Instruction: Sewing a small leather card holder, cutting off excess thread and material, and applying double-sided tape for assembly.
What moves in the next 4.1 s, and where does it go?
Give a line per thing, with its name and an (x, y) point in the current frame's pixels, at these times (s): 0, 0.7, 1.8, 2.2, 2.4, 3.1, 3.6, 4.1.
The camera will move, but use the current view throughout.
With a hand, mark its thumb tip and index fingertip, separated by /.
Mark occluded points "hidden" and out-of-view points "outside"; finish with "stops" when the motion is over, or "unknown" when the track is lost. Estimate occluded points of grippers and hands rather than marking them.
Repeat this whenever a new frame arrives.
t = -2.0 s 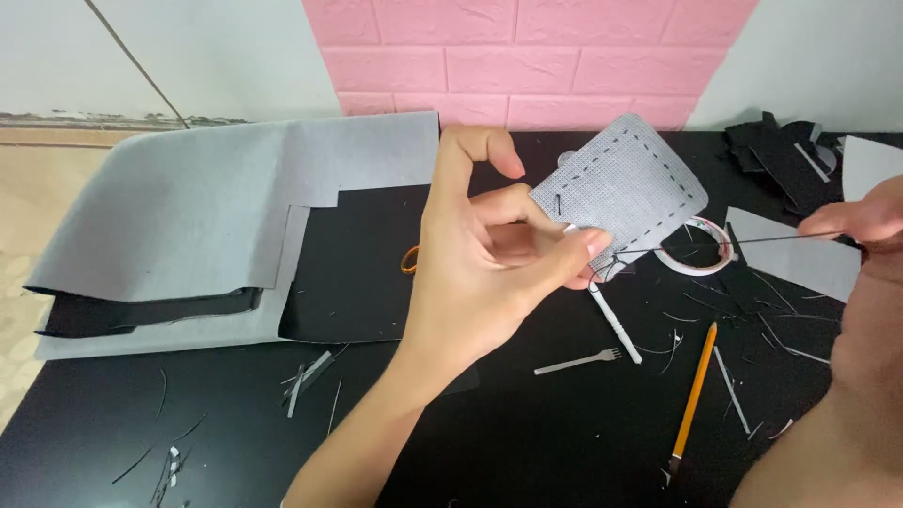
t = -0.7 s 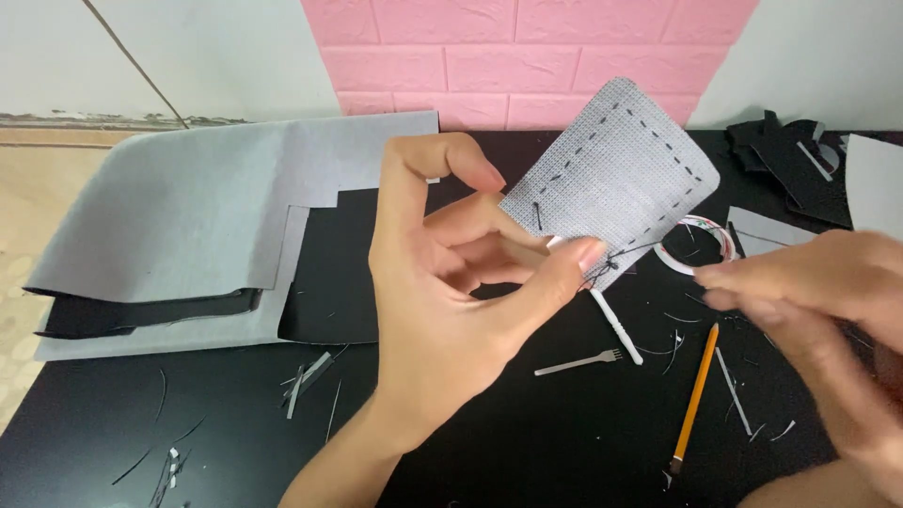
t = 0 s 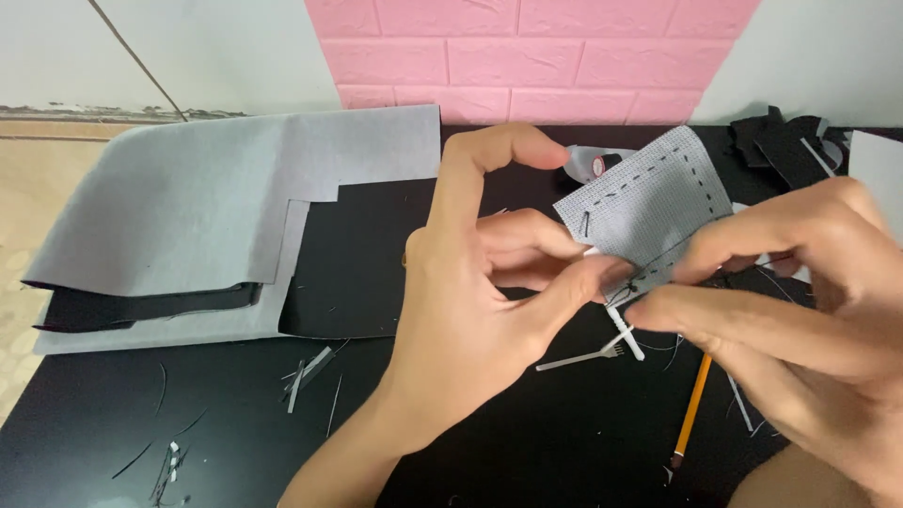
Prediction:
stitched leather card pocket: (646, 209) (636, 219) (619, 212) (603, 201) (605, 196) (554, 151) (530, 127) (627, 192)
left hand: (624, 266)/(558, 169) (618, 264)/(567, 169) (613, 260)/(566, 169) (608, 244)/(551, 155) (590, 230)/(544, 156) (543, 186)/(473, 160) (537, 192)/(459, 133) (598, 234)/(541, 156)
right hand: (675, 300)/(631, 313) (668, 245)/(637, 265) (600, 275)/(600, 218) (643, 220)/(620, 225) (865, 209)/(846, 195) unknown

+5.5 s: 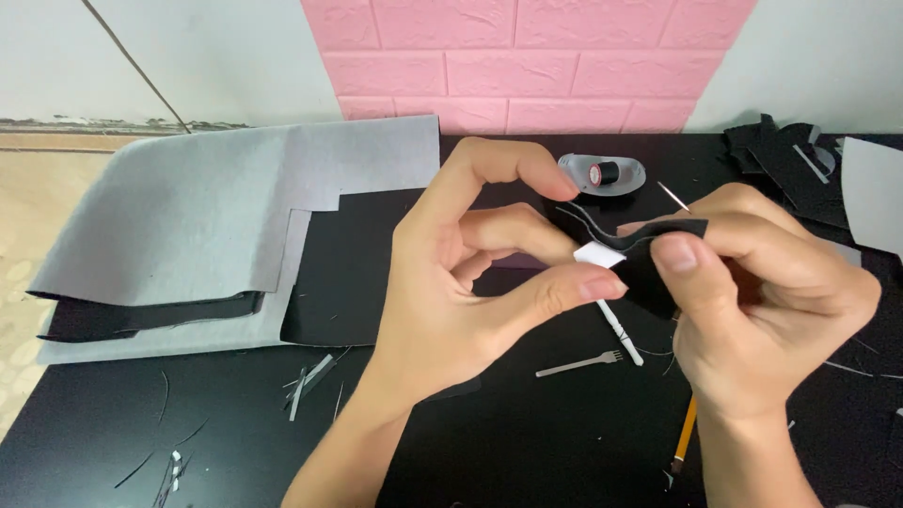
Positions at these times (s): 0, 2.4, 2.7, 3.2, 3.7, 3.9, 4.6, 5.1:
stitched leather card pocket: (628, 251) outside outside (891, 142) (578, 229) (520, 248) (507, 359) (515, 362)
sewing needle with black thread: (673, 196) hidden hidden hidden (684, 161) (658, 216) (606, 235) (579, 245)
left hand: (613, 283)/(565, 208) (692, 268)/(691, 269) (688, 271)/(682, 275) (680, 136)/(710, 133) (554, 252)/(555, 236) (502, 255)/(503, 248) (487, 379)/(511, 372) (518, 357)/(526, 350)
right hand: (668, 223)/(650, 234) outside outside outside (693, 176)/(660, 203) (669, 238)/(634, 242) (661, 273)/(647, 274) (590, 254)/(581, 256)

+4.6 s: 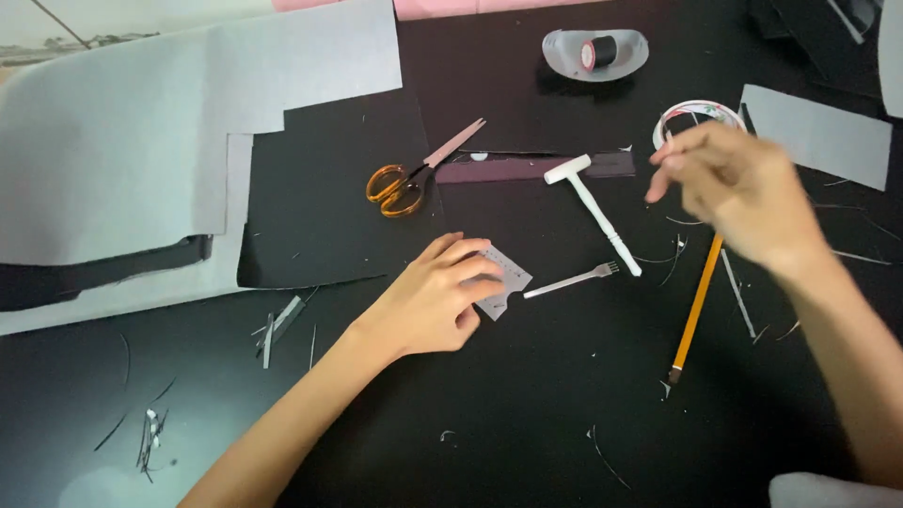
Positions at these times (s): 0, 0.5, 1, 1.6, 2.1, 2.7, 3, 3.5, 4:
stitched leather card pocket: (494, 279) (503, 282) (501, 282) (498, 279) (495, 277) (486, 333) (486, 333) (486, 333) (482, 340)
orange-handled scissors: (419, 172) (419, 172) (419, 172) (417, 167) (474, 182) (667, 329) (632, 364) (623, 366) (615, 362)
sewing needle with black thread: (608, 120) (573, 138) (532, 111) (528, 142) stops
left hand: (474, 302)/(500, 292) (507, 275)/(516, 267) (526, 257)/(537, 252) (509, 274)/(516, 271) (507, 299)/(520, 284) (475, 291)/(511, 282) (522, 298)/(503, 274) (507, 274)/(499, 281) (476, 323)/(491, 301)
right hand: (673, 162)/(656, 166) (586, 149)/(576, 152) (543, 123)/(529, 117) (383, 221)/(370, 191) (483, 209)/(486, 180) (668, 383)/(640, 328) (670, 390)/(612, 396) (611, 409)/(633, 391) (599, 400)/(617, 386)

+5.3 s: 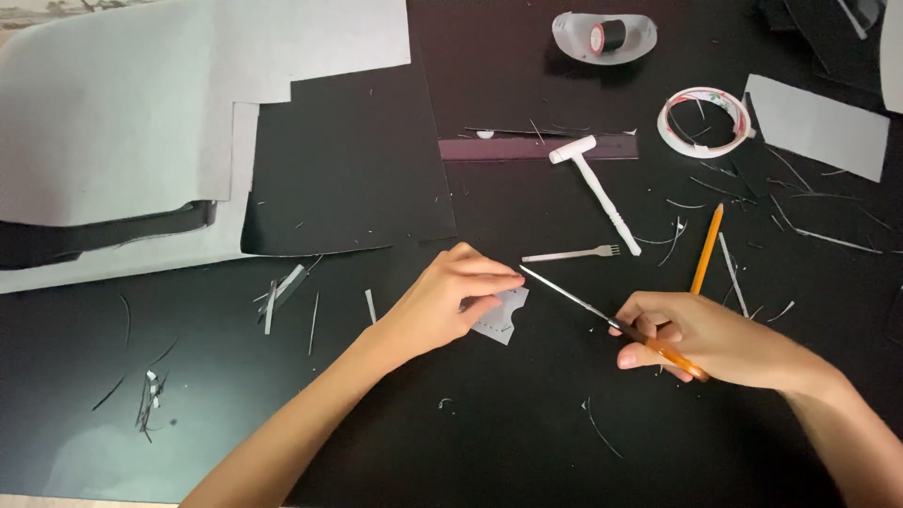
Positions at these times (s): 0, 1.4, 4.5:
orange-handled scissors: (624, 329) (598, 322) (597, 250)
left hand: (499, 303)/(522, 285) (497, 300)/(524, 269) (629, 409)/(598, 394)
right hand: (612, 359)/(646, 358) (594, 366)/(612, 341) unknown

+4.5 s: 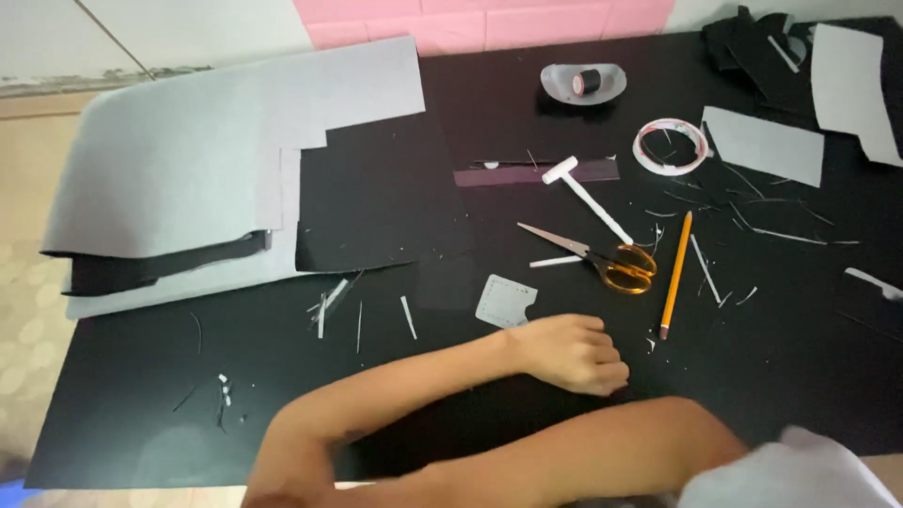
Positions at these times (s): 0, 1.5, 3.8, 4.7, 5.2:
stitched leather card pocket: (505, 302) (531, 280) (518, 278) (523, 276) (575, 234)
black notched leather backing panel: (447, 279) hidden hidden (470, 274) (512, 280)
left hand: (628, 379)/(603, 370) (514, 281)/(510, 254) (470, 316)/(458, 276) (479, 298)/(464, 248) (506, 279)/(498, 242)

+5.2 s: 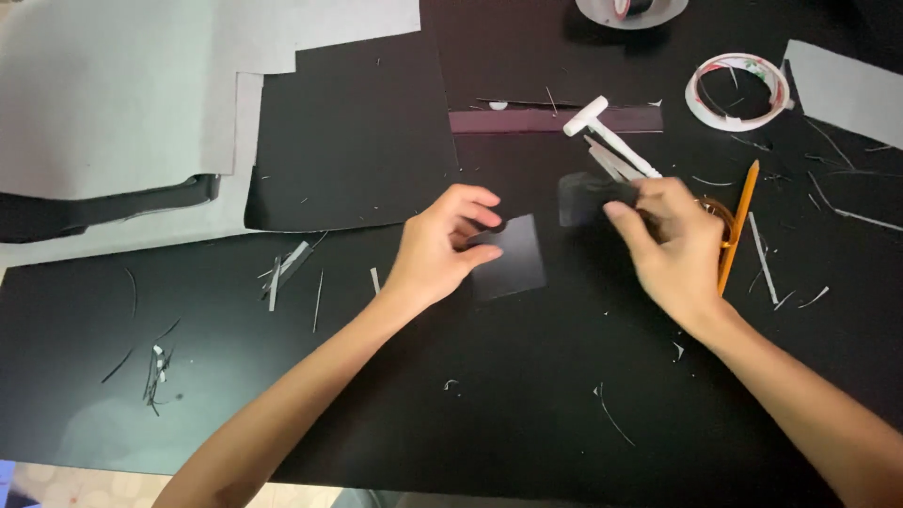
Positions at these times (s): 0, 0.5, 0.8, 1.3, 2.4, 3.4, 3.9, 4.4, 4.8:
stitched leather card pocket: (595, 202) (562, 238) (562, 241) (554, 241) (545, 250) (551, 244) stops
black notched leather backing panel: (506, 257) (539, 237) (543, 230) (547, 231) (544, 241) (551, 233) stops
left hand: (499, 254)/(493, 205) (530, 221)/(535, 211) (549, 248)/(548, 212) (534, 250)/(537, 208) (523, 245)/(513, 250) (533, 259)/(526, 260) (533, 246)/(536, 250) stops
right hand: (611, 207)/(618, 202) (570, 231)/(580, 224) (567, 226)/(579, 224) (569, 228)/(581, 210) (574, 238)/(569, 236) (577, 238)/(575, 231) (573, 242)/(570, 234) (571, 238)/(569, 235) (566, 245)/(563, 234)

